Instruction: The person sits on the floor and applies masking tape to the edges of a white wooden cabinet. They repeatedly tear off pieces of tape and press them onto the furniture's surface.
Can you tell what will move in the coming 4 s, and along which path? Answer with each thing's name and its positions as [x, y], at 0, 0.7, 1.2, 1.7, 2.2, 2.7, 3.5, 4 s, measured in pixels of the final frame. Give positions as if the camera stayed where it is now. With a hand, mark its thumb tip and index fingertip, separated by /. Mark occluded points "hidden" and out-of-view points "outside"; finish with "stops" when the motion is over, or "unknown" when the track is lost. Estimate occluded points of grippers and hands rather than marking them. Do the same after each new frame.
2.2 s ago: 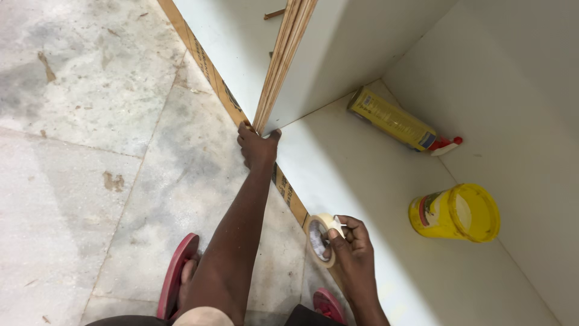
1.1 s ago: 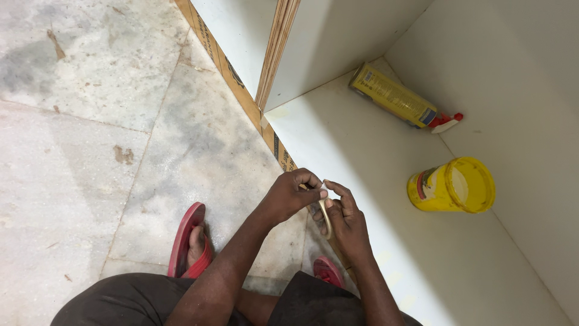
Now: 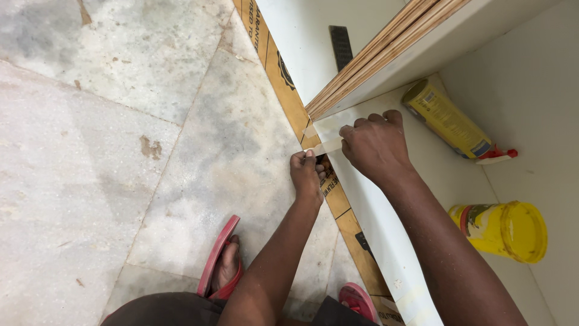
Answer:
roll of cream masking tape: [378, 129] [382, 127] [396, 129] [392, 125] [395, 139] [393, 141] [428, 174] [409, 257]
left hand: [310, 151]/[310, 155] [312, 147]/[312, 162] [329, 144]/[292, 137] [344, 137]/[295, 123] [342, 136]/[296, 123] [342, 138]/[295, 124] [346, 141]/[292, 121] [335, 120]/[290, 115]
right hand: [350, 142]/[354, 145] [354, 139]/[354, 133] [357, 135]/[357, 131] [346, 137]/[354, 134] [345, 141]/[353, 141] [349, 141]/[355, 138] [418, 170]/[427, 169] [403, 253]/[411, 245]

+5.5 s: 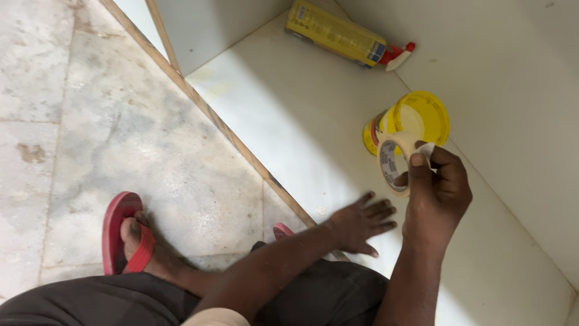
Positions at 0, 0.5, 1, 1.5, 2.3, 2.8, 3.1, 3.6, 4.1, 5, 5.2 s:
roll of cream masking tape: [399, 163] [395, 163] [385, 164] [375, 168] [360, 175] [365, 180] [353, 180] [279, 181] [280, 175] hidden hidden
left hand: [375, 258]/[394, 224] [311, 140]/[316, 103] [169, 111]/[171, 93] [301, 246]/[290, 206] [233, 192]/[236, 184] [263, 156]/[237, 122] [271, 179]/[266, 182] [271, 173]/[273, 165] [262, 161]/[258, 164] [231, 129]/[236, 134] [233, 130]/[237, 135]
right hand: [417, 156]/[421, 151] [416, 152]/[417, 148] [402, 159]/[405, 150] [390, 160]/[393, 153] [379, 166]/[388, 151] [376, 172]/[387, 154] [374, 167]/[370, 153] [282, 179]/[280, 159] [268, 178]/[280, 140] [235, 122]/[242, 117] [235, 120]/[242, 117]

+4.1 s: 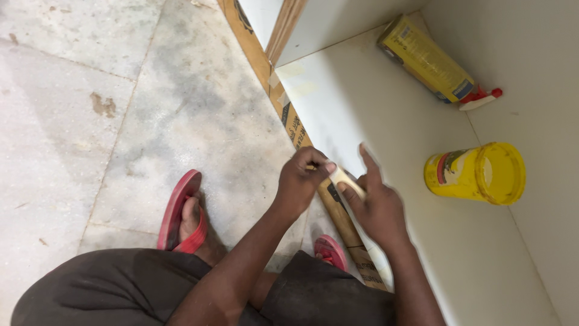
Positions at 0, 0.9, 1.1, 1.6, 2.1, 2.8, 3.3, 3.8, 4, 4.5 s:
roll of cream masking tape: [350, 187] hidden hidden hidden [385, 96] [378, 99] [367, 123] [415, 174] [413, 239] [398, 209]
left hand: [333, 166]/[327, 168] [294, 120]/[296, 126] [295, 121]/[296, 127] [293, 123]/[298, 139] [317, 119]/[279, 112] [326, 111]/[277, 107] [322, 114]/[275, 104] [327, 111]/[272, 107] [312, 100]/[268, 95] [358, 147]/[339, 112]
right hand: [339, 187]/[360, 150] [313, 118]/[321, 114] [314, 115]/[322, 114] [321, 112]/[325, 107] [335, 106]/[342, 104] [330, 109]/[335, 104] [330, 104]/[337, 100] [411, 169]/[419, 170] [426, 214]/[430, 215] [410, 198]/[414, 186]

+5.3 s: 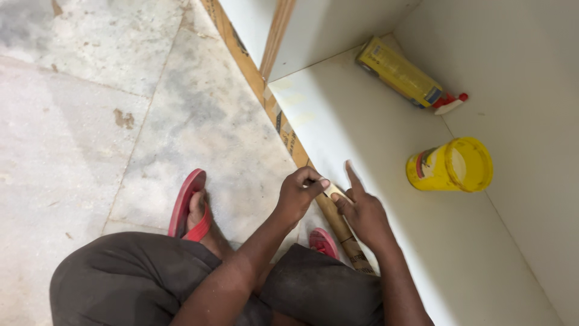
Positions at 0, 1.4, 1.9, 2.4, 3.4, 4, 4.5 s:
roll of cream masking tape: [338, 197] [351, 129] [365, 128] [377, 127] [373, 135] [369, 145] [414, 170]
left hand: [327, 182]/[322, 186] [303, 153]/[300, 163] [301, 145]/[286, 139] [324, 156]/[321, 136] [334, 159]/[321, 133] [335, 159]/[323, 131] [344, 171]/[336, 132]
right hand: [333, 197]/[349, 164] [322, 144]/[322, 145] [334, 137]/[344, 137] [332, 135]/[343, 125] [331, 135]/[339, 130] [331, 127]/[341, 126] [410, 160]/[423, 150]

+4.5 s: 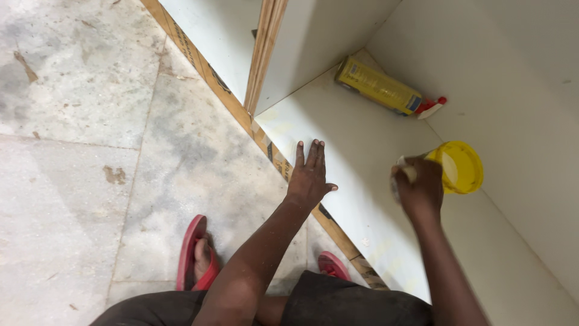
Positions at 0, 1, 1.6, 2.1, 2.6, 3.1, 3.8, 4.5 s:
roll of cream masking tape: [401, 180] [333, 227] [332, 226] [332, 222] [355, 183] [351, 176] [368, 166] [383, 159]
left hand: [335, 188]/[323, 151] [322, 217]/[317, 212] [324, 218]/[322, 204] [318, 216]/[317, 215] [306, 199]/[305, 201] [305, 195]/[304, 198] [302, 195]/[305, 209] [327, 179]/[315, 145]
right hand: [397, 172]/[407, 161] [324, 230]/[322, 217] [329, 234]/[327, 212] [324, 231]/[323, 206] [326, 201]/[330, 199] [323, 195]/[324, 195] [345, 179]/[346, 175] [339, 172]/[346, 171]

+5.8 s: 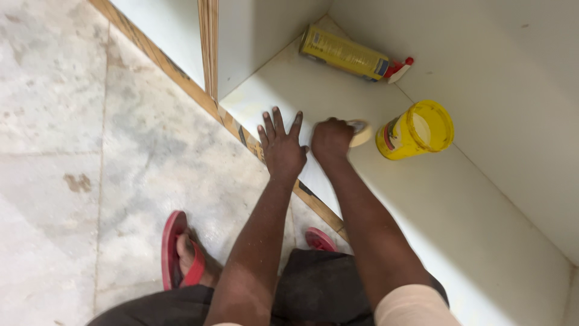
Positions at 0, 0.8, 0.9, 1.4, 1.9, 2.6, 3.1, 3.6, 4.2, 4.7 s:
roll of cream masking tape: [356, 133] [354, 189] [361, 187] [340, 184] [335, 186] [340, 180] [331, 190] [317, 209] [359, 169] [355, 165]
left hand: [305, 149]/[298, 114] [291, 125]/[276, 106] [256, 138]/[234, 128] [277, 166]/[252, 163] [243, 130]/[221, 122] [289, 129]/[276, 92] [325, 166]/[321, 156] [295, 191]/[293, 190] [291, 195]/[290, 197] [293, 191]/[293, 193]
right hand: [323, 136]/[328, 135] [359, 172]/[359, 163] [365, 171]/[365, 162] [349, 170]/[347, 160] [345, 170]/[341, 162] [348, 167]/[345, 158] [325, 188]/[322, 175] [309, 215]/[308, 189] [321, 194]/[327, 186] [318, 189]/[322, 183]

